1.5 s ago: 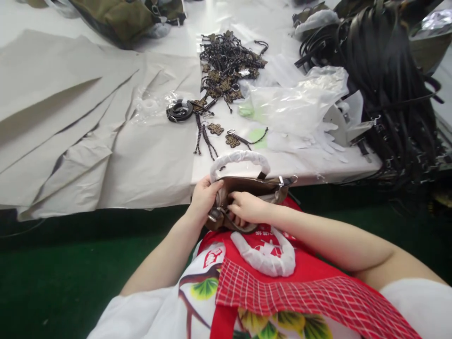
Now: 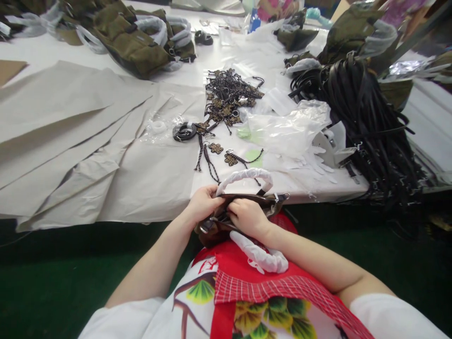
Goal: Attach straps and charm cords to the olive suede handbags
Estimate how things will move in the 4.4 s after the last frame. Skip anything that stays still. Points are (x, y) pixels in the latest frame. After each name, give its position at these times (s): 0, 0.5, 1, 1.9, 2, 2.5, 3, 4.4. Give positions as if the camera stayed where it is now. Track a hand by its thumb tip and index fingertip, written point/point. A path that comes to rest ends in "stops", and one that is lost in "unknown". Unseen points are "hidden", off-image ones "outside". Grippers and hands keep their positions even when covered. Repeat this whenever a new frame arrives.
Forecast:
olive suede handbag with white-wrapped handles: (237, 217) (239, 210) (241, 204) (235, 224) (239, 221) (239, 213) (226, 217) (236, 215)
small light green tag: hidden hidden hidden hidden hidden (257, 154) (234, 199) hidden

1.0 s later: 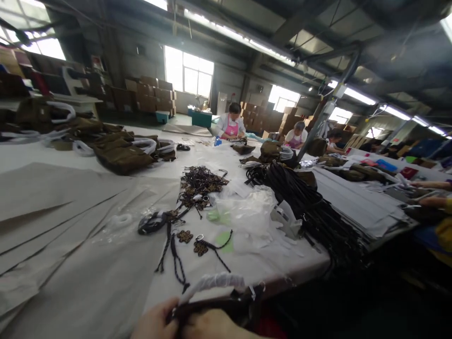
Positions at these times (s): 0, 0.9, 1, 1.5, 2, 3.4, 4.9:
olive suede handbag with white-wrapped handles: (215, 315) outside outside (212, 334) outside outside (207, 338)
small light green tag: hidden hidden hidden (228, 237) (203, 308) hidden hidden
right hand: outside (247, 236)/(244, 245) (236, 242)/(235, 244) (233, 238)/(231, 240) (203, 312)/(206, 307) outside (202, 325)/(200, 328)

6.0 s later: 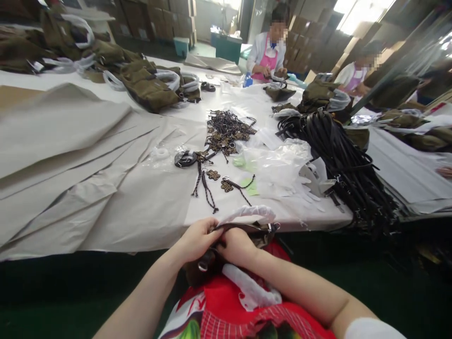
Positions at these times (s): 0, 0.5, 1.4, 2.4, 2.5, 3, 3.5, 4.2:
olive suede handbag with white-wrapped handles: (227, 247) (226, 246) (238, 246) (233, 248) (234, 246) (247, 242) (244, 245) (248, 241)
left hand: (224, 231)/(220, 236) (217, 226)/(214, 229) (225, 232)/(228, 230) (236, 219)/(233, 225) (236, 218)/(232, 225) (235, 220)/(230, 229) (232, 218)/(228, 225) (239, 227)/(237, 229)
right hand: (218, 245)/(215, 247) (213, 251)/(212, 259) (230, 229)/(230, 239) (237, 231)/(234, 236) (241, 230)/(239, 235) (285, 210)/(281, 212) (311, 222)/(309, 229) (365, 216)/(361, 225)

